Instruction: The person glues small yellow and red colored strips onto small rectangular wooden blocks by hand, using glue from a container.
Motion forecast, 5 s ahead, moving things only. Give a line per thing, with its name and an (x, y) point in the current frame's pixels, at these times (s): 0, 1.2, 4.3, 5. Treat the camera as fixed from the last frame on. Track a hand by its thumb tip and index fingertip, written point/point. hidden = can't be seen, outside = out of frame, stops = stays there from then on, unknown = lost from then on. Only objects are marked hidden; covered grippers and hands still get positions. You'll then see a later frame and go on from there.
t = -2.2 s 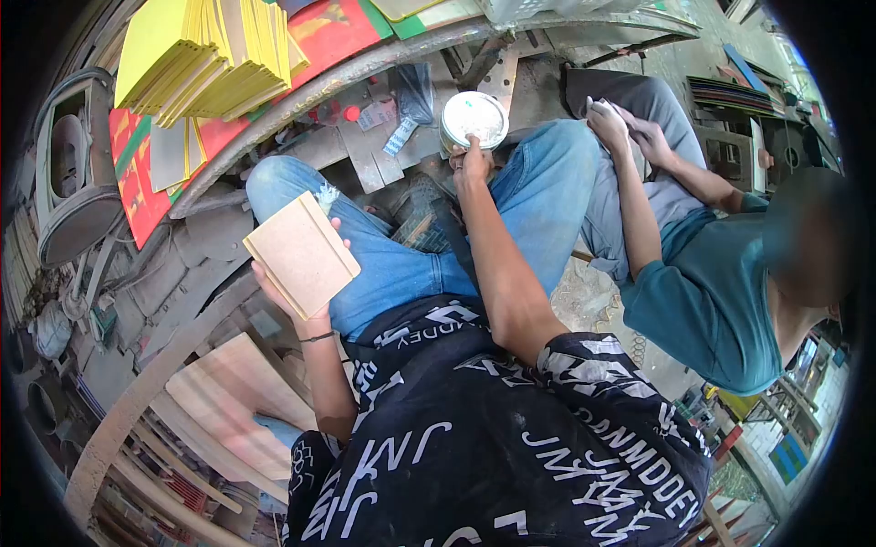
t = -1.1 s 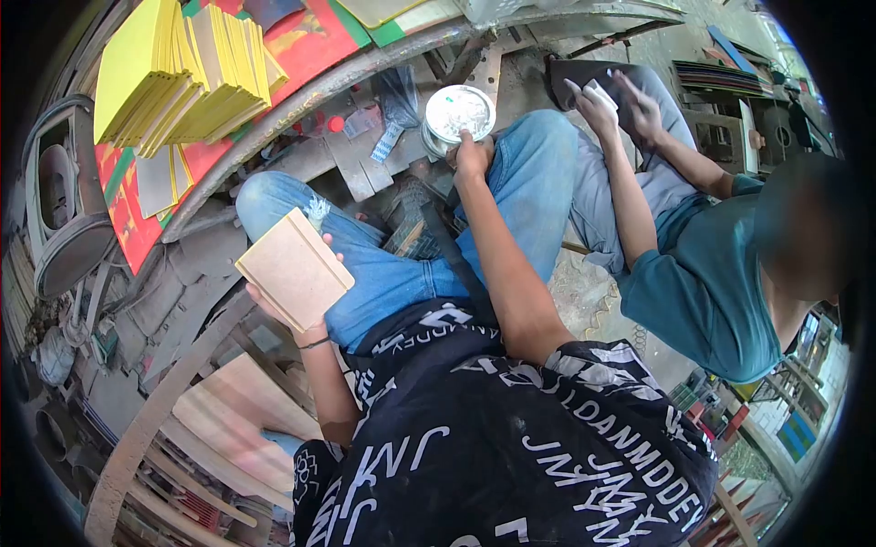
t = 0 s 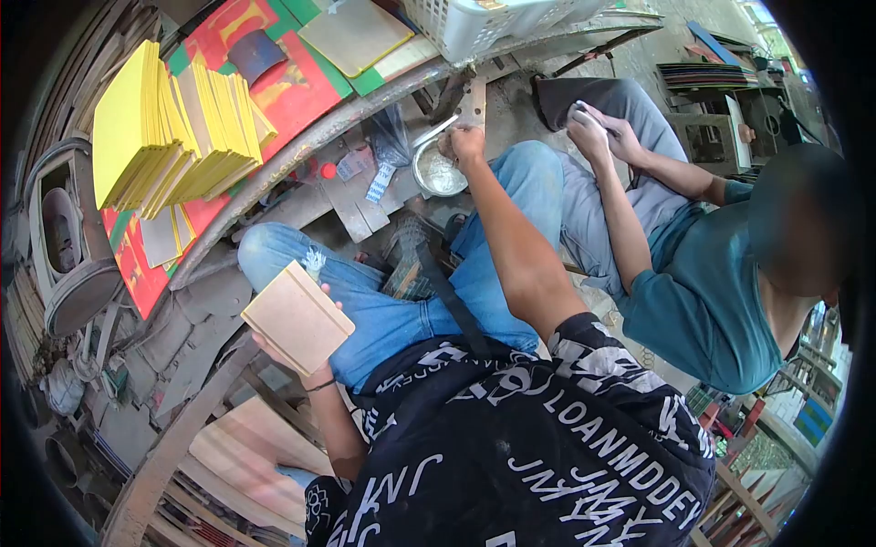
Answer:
right hand: (443, 127)/(445, 127) (428, 183)/(429, 181) (426, 173)/(427, 172) (434, 162)/(433, 162)

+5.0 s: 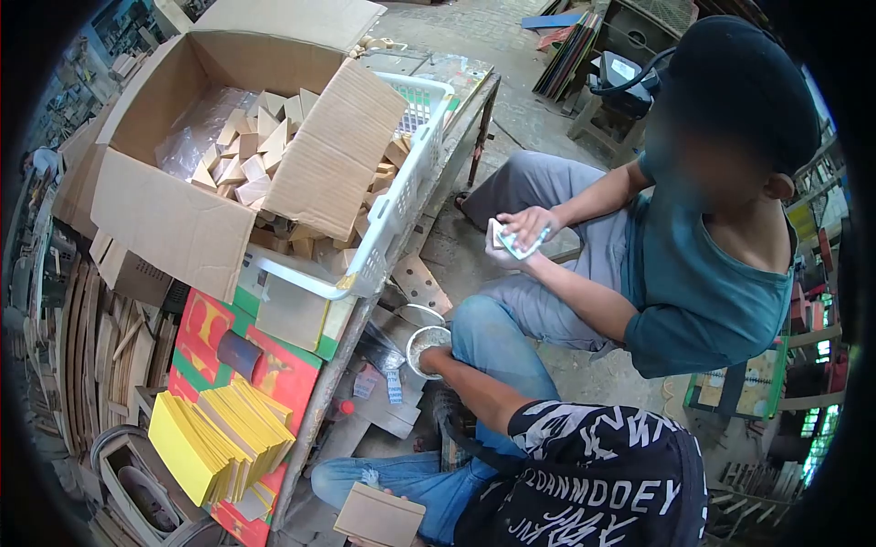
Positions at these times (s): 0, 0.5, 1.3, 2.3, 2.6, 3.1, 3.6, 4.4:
wooden board with yellow edge: hidden (380, 518) (357, 456) (361, 432) (362, 431) (362, 430) (345, 440) (340, 441)
small brown sandpaper piece: hidden hidden (448, 421) (461, 459) (471, 467) (471, 467) (467, 470) (463, 476)
small pale blue rag: hidden (369, 478) (344, 410) (343, 382) (346, 384) (347, 381) (324, 392) (316, 394)
right hand: (417, 355)/(418, 353) (415, 353)/(416, 352) (429, 441)/(416, 430) (450, 471)/(424, 479) (444, 468)/(417, 472) (446, 469)/(419, 476) (440, 472)/(414, 476) (436, 477)/(411, 481)

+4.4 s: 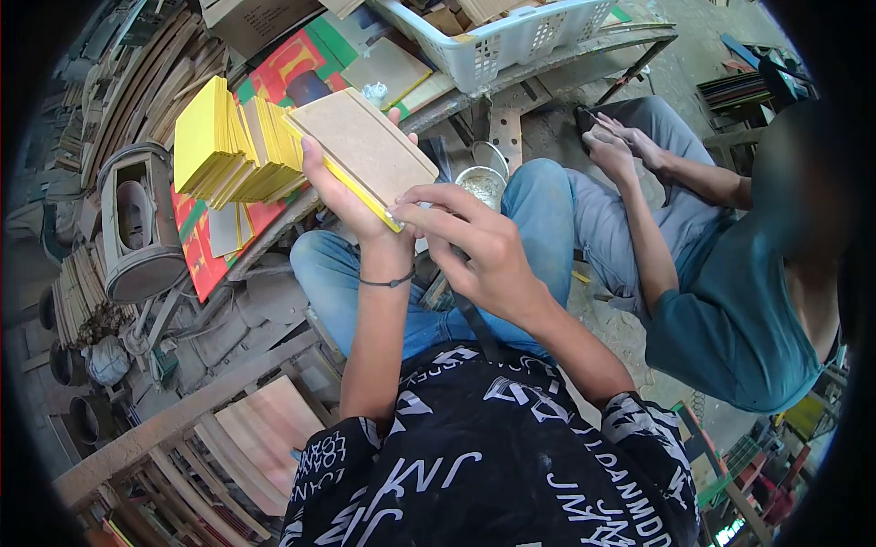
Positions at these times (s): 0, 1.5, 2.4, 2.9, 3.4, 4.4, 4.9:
wooden board with yellow edge: (363, 153) (344, 156) (347, 156) (360, 160) (436, 169) (487, 184) (471, 181)
small brown sandpaper piece: (458, 253) (461, 262) (439, 197) (432, 201) (487, 210) (539, 224) (524, 287)
small pale blue rag: (375, 93) (354, 86) (363, 89) (386, 104) (444, 118) (527, 146) (493, 141)
left hand: (299, 144)/(353, 103) (277, 150)/(329, 96) (291, 140)/(341, 96) (308, 135)/(358, 97) (400, 136)/(445, 122) (431, 155)/(490, 138) (418, 155)/(468, 132)
right hand: (430, 241)/(406, 214) (442, 263)/(429, 198) (417, 201)/(399, 129) (419, 199)/(392, 140) (471, 208)/(457, 157) (531, 202)/(535, 157) (507, 254)/(491, 229)

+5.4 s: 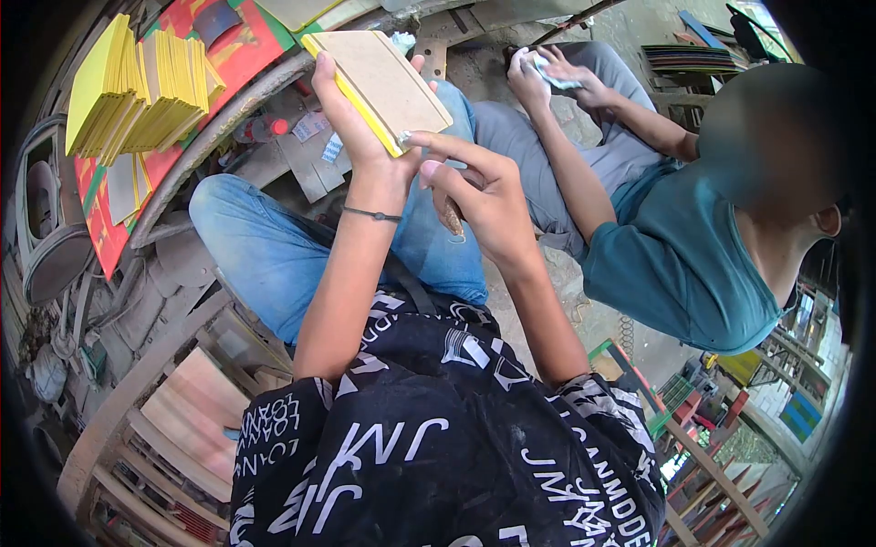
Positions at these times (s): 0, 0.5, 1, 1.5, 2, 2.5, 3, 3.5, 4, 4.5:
wooden board with yellow edge: (379, 90) (373, 89) (376, 90) (371, 84) (371, 85) (371, 85) (369, 87) (359, 82) (354, 82) (350, 80)
small brown sandpaper piece: (449, 212) (438, 216) (440, 202) (421, 138) (431, 195) (434, 198) (426, 199) (417, 194) (418, 201) (412, 220)
small pale blue rag: (402, 42) (396, 42) (398, 46) (401, 45) (403, 41) (405, 42) (404, 41) (401, 32) (397, 31) (386, 25)
left hand: (319, 59)/(371, 38) (314, 58)/(365, 37) (315, 61)/(369, 38) (319, 55)/(371, 36) (310, 54)/(370, 35) (308, 55)/(370, 35) (308, 58)/(372, 37) (293, 52)/(367, 29) (288, 53)/(366, 28) (277, 55)/(352, 26)
right hand: (426, 174)/(407, 144) (419, 177)/(398, 146) (433, 172)/(406, 144) (425, 162)/(422, 151) (426, 162)/(388, 141) (423, 154)/(392, 139) (422, 164)/(388, 142) (409, 161)/(379, 131) (409, 159)/(368, 137) (404, 170)/(363, 138)

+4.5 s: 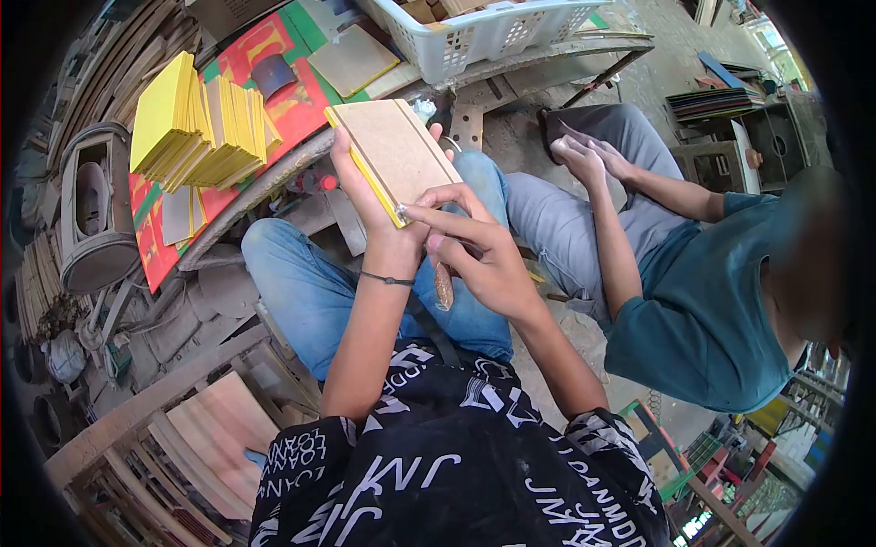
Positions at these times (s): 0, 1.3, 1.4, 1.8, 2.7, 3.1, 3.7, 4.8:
wooden board with yellow edge: (394, 157) (397, 162) (397, 163) (393, 164) (387, 164) (382, 167) (367, 166) (359, 174)
small brown sandpaper piece: (442, 283) (436, 277) (442, 276) (438, 282) (427, 280) (420, 283) (421, 280) (421, 302)
small pale blue rag: (424, 109) (426, 114) (428, 115) (422, 116) (415, 114) (409, 115) (388, 115) (373, 111)
left hand: (334, 131)/(396, 106) (337, 133)/(398, 109) (339, 134)/(401, 110) (334, 136)/(396, 111) (326, 140)/(387, 110) (320, 144)/(382, 112) (312, 145)/(369, 118) (297, 165)/(353, 117)
right hand: (437, 241)/(404, 212) (437, 248)/(416, 225) (439, 246)/(419, 222) (437, 257)/(411, 235) (427, 249)/(405, 223) (423, 255)/(397, 233) (424, 246)/(392, 227) (426, 269)/(395, 244)

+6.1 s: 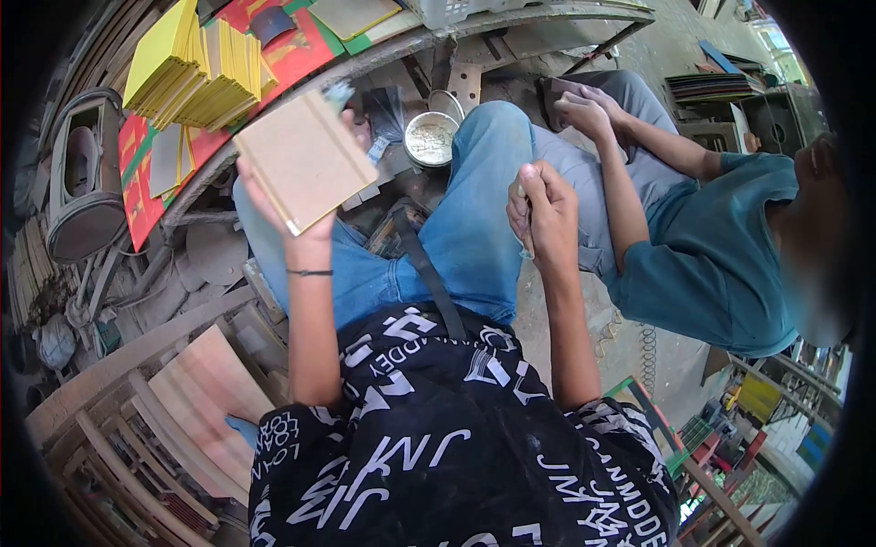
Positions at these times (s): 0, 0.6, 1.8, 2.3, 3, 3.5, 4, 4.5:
wooden board with yellow edge: (305, 161) (277, 169) stops
small pale blue rag: (338, 94) (302, 118) stops
left hand: (238, 155)/(307, 100) (230, 166)/(274, 124) (232, 161)/(283, 122) (229, 165)/(278, 125) stops
right hand: (519, 169)/(516, 190) (411, 134)/(428, 132) (411, 169)/(427, 159) (412, 173)/(429, 166) (411, 169)/(424, 162) stops

